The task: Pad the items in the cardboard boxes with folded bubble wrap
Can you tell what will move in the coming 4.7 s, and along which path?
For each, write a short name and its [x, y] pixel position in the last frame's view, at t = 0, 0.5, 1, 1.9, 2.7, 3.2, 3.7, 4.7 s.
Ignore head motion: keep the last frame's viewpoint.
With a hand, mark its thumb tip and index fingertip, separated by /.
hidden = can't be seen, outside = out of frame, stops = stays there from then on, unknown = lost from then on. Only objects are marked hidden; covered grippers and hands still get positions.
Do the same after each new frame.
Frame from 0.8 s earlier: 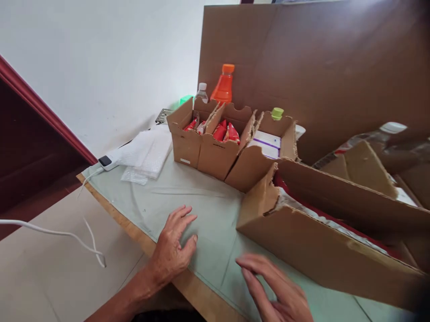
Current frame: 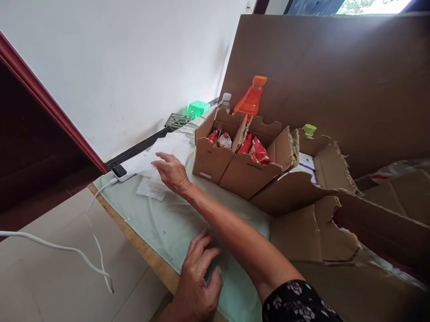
bubble wrap sheet: [160, 168] outside outside outside outside outside [260, 312] [252, 297]
left hand: [215, 268]/[225, 255] [188, 246]/[219, 254] outside/[264, 286] [288, 299]/[269, 245] [254, 258]/[258, 238] outside outside/[241, 307] outside
right hand: [158, 166]/[150, 166] outside outside outside outside outside outside outside

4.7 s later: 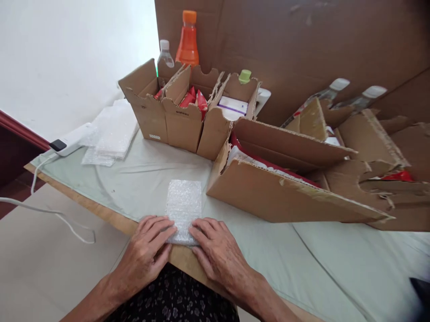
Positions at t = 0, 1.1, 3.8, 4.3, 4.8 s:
cardboard box with red-and-white pouch: [281, 177] [281, 177] [281, 177] [277, 181] outside
bubble wrap sheet: [183, 211] [185, 220] [253, 167] [266, 129] [266, 129]
left hand: [165, 238]/[180, 231] [166, 230]/[179, 223] [208, 225]/[221, 218] [232, 192]/[219, 161] [267, 306]/[250, 240]
right hand: [197, 245]/[188, 237] [202, 230]/[194, 224] [283, 161]/[283, 173] [317, 219]/[313, 207] outside/[399, 312]

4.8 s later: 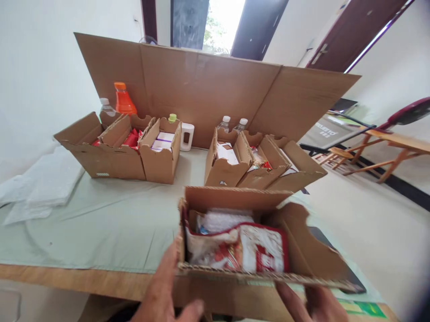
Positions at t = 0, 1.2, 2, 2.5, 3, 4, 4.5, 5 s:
cardboard box with red-and-white pouch: [245, 250] [180, 189] [198, 158] [196, 150] stops
cardboard box with white-and-purple packs: [161, 150] [161, 150] [161, 150] [161, 150] [158, 151] [191, 203] [201, 186] [196, 183]
left hand: [195, 281]/[177, 233] [189, 266]/[179, 227] [214, 196]/[204, 175] [161, 223]/[162, 205] [123, 239]/[123, 223] [154, 219]/[152, 207] [166, 214]/[159, 191] [109, 240]/[116, 222]
right hand: [267, 267]/[267, 245] [208, 187]/[206, 171] [212, 194]/[206, 188] [200, 191]/[198, 185] [161, 159]/[156, 159] [215, 230]/[217, 220] [217, 214]/[218, 209] unknown

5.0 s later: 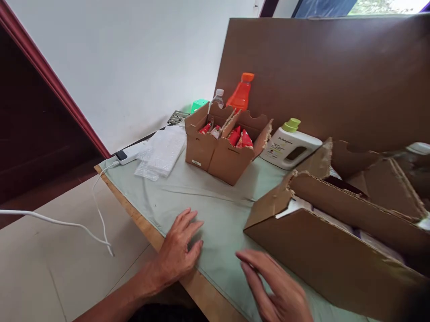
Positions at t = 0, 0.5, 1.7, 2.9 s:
bubble wrap sheet: [163, 152] [160, 149] [265, 290] [288, 316]
left hand: [195, 239]/[204, 225] [191, 237]/[200, 226] [182, 256]/[181, 232] [255, 291]/[262, 283]

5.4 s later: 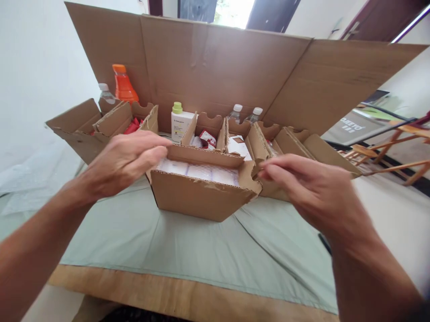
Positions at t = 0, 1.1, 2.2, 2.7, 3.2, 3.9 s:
cardboard box with white-and-purple packs: [200, 183] [180, 203] [159, 162] [168, 145] [169, 141] [166, 138]
cardboard box with red snack packets: [129, 125] [129, 125] [129, 125] [129, 125] [129, 125] [116, 151]
right hand: [261, 169]/[257, 175] [217, 221]/[217, 201] [181, 185]/[179, 181] unknown

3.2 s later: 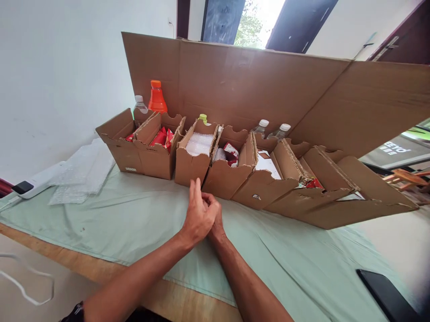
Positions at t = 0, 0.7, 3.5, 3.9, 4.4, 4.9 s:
cardboard box with red snack packets: [159, 147] [145, 157] [232, 202] stops
bubble wrap sheet: hidden [66, 164] [114, 230] [179, 268] [153, 271] [143, 252]
left hand: [211, 202]/[197, 178] [123, 241]/[110, 220] [153, 247]/[158, 249] [160, 263]/[165, 251] [136, 224]/[146, 209] [122, 292]/[138, 276]
right hand: [199, 199]/[195, 199] [160, 170]/[153, 173] unknown

